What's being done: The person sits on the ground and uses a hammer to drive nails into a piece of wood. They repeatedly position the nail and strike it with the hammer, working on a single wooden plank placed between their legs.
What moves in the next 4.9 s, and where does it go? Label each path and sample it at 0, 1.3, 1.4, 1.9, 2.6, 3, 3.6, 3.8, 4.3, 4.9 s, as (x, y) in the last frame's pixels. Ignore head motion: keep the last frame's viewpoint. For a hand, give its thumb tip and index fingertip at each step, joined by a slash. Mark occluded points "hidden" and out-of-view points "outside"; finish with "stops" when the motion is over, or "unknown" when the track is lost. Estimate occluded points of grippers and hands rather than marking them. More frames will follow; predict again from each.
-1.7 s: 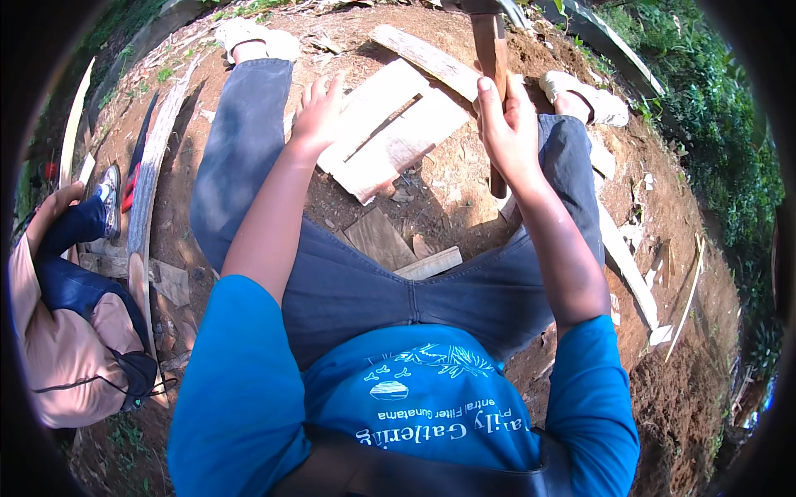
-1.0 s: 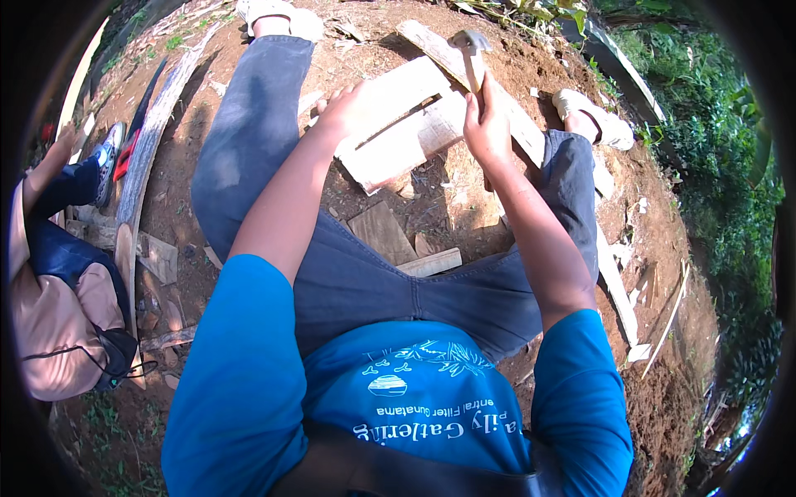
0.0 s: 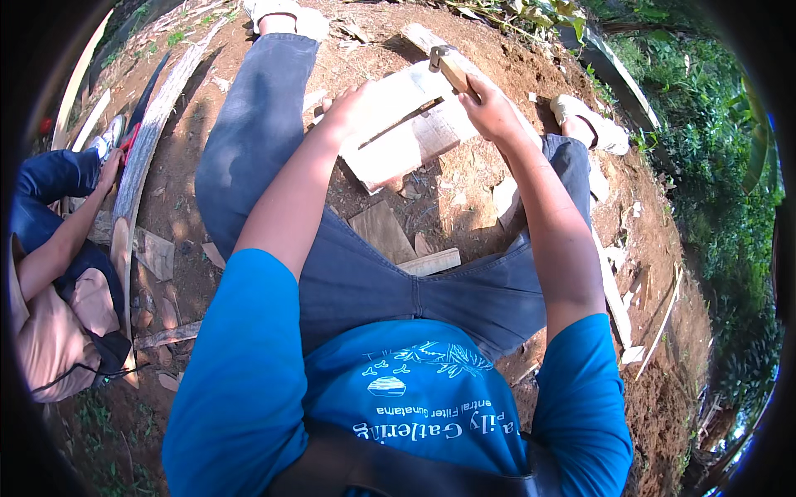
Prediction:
claw hammer with wooden handle: (461, 83) (519, 138) (520, 141) (515, 146) (502, 147) (502, 147) (499, 150) (500, 150) (491, 153) (480, 153)
pale wooden panel of joined boards: (400, 124) (383, 92) (385, 107) stops
left hand: (385, 109)/(371, 87) (352, 107)/(365, 102) (363, 121)/(371, 120) (371, 126)/(382, 128) (400, 147)/(395, 154) (399, 177)/(409, 172) (399, 172)/(408, 165) (412, 166)/(416, 158) (437, 101)/(433, 94) (443, 109)/(443, 99)
right hand: (460, 94)/(467, 77) (512, 146)/(509, 139) (512, 148)/(510, 144) (506, 154)/(504, 146) (495, 158)/(498, 141) (493, 156)/(496, 139) (492, 156)/(493, 141) (491, 156)/(493, 142) (481, 162)/(485, 147) (472, 166)/(481, 146)

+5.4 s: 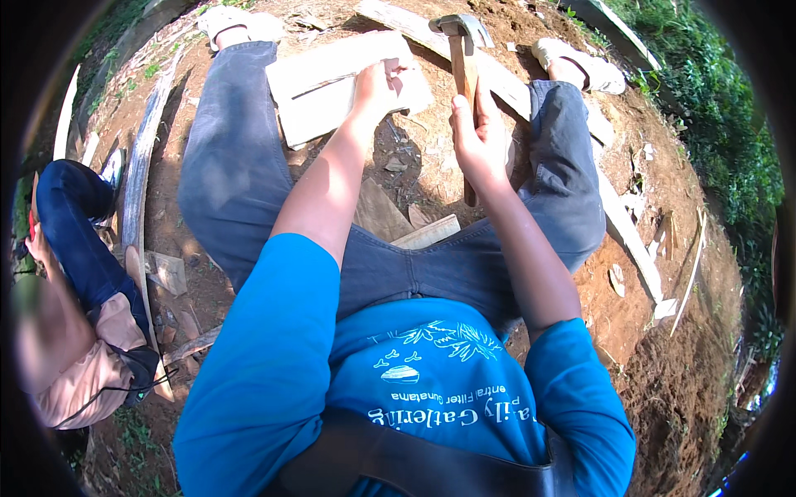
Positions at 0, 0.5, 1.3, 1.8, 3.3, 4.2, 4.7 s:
claw hammer with wooden handle: (465, 80) (457, 84) (455, 89) (466, 82) (485, 57) (470, 59) (454, 95)
left hand: (405, 73)/(402, 65) (411, 75)/(411, 70) (418, 76)/(416, 72) (377, 111)/(361, 64) unknown
right hand: (450, 102)/(466, 75) (450, 105)/(465, 78) (452, 111)/(470, 83) (454, 109)/(472, 83) (468, 84)/(487, 53) (453, 87)/(473, 56) (446, 109)/(456, 87)

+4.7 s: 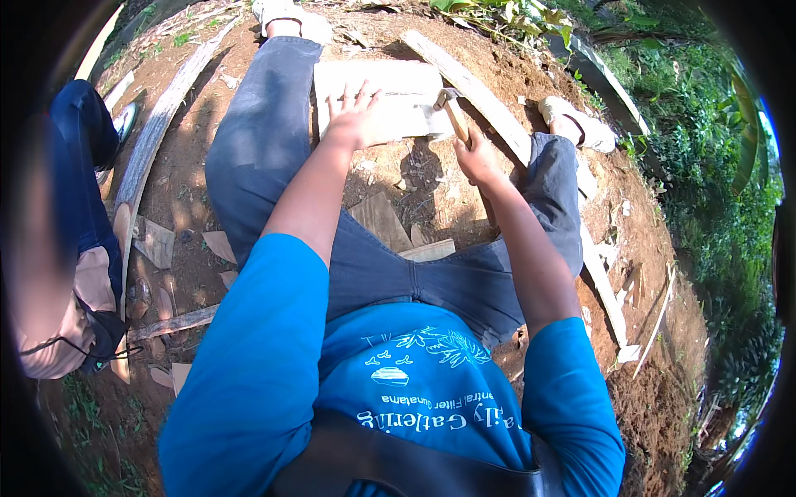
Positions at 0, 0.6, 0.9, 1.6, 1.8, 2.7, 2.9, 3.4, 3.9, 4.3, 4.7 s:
claw hammer with wooden handle: (461, 129) (474, 106) (479, 105) (469, 103) (459, 103) (483, 146) (488, 154) (481, 150) (480, 149) (489, 147) (483, 152)
small metal nail: hidden hidden hidden hidden hidden hidden hidden (427, 178) (430, 178) (433, 179) (399, 149)
right hand: (453, 141)/(464, 122) (462, 123)/(474, 110) (463, 123)/(475, 112) (455, 124)/(463, 114) (451, 126)/(459, 121) (471, 156)/(467, 154) (475, 158)/(473, 164) (471, 151)/(467, 155) (469, 150)/(467, 153) (479, 150)/(476, 156) (468, 154)/(468, 160)

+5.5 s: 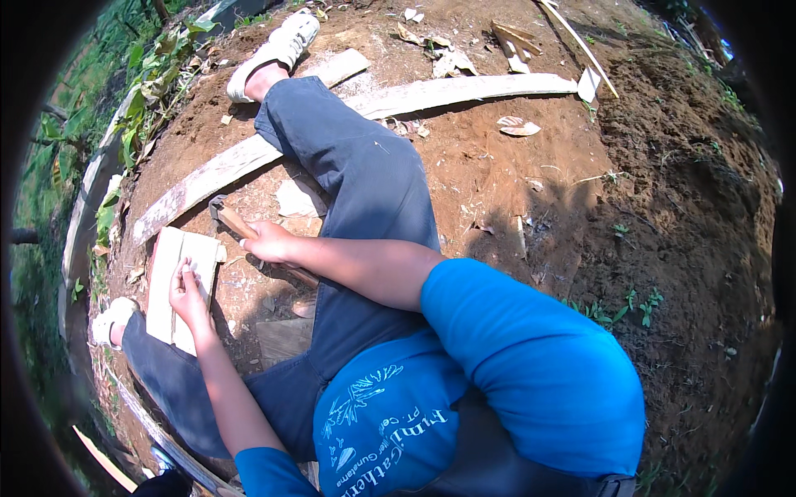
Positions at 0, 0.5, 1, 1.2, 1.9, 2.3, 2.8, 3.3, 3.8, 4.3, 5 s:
left hand: (186, 266)/(185, 258) (194, 252)/(188, 247) (181, 250)/(187, 238) (181, 249)/(189, 239) (191, 252)/(190, 250) (186, 269)/(184, 267) (197, 259)/(192, 255) (195, 246)/(191, 242) stops

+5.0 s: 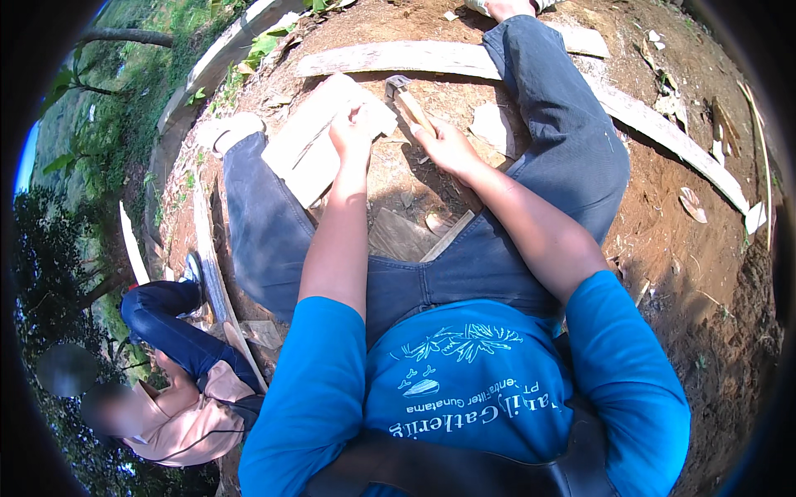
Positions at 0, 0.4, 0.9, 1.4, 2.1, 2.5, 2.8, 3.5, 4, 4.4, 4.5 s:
claw hammer with wooden handle: (419, 118) (387, 108) (395, 109) (393, 111) (389, 94) (377, 126) (384, 109) (393, 103) (393, 101) (386, 92) (368, 68)
small metal nail: (354, 111) (360, 109) (370, 104) (370, 104) (359, 113) (346, 117) hidden hidden hidden hidden hidden
left hand: (365, 108)/(361, 103) (366, 109)/(365, 102) (376, 106)/(373, 103) (374, 106)/(372, 101) (374, 109)/(369, 105) (361, 121)/(351, 107) (352, 174)/(306, 142) stops
right hand: (415, 130)/(416, 132) (393, 129)/(394, 121) (400, 128)/(397, 122) (402, 127)/(397, 117) (396, 124)/(391, 106) (396, 144)/(391, 123) (398, 142)/(391, 114) (397, 124)/(396, 101) (400, 125)/(403, 101) (394, 110)/(398, 84) (380, 83)/(386, 65)

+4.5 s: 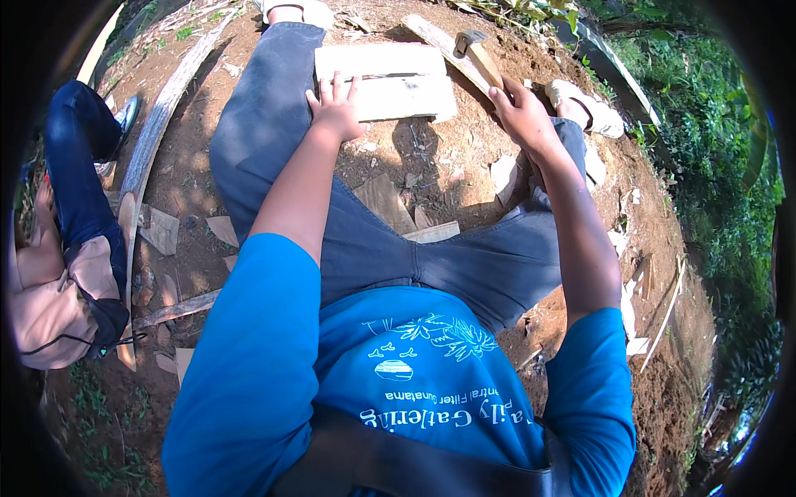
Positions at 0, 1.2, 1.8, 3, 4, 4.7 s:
claw hammer with wooden handle: (490, 73) (476, 109) (500, 80) (483, 107) (479, 105) (466, 117)
right hand: (492, 91)/(496, 82) (480, 114)/(492, 97) (497, 101)/(503, 87) (484, 114)/(496, 99) (472, 116)/(482, 108) (468, 130)/(475, 121)

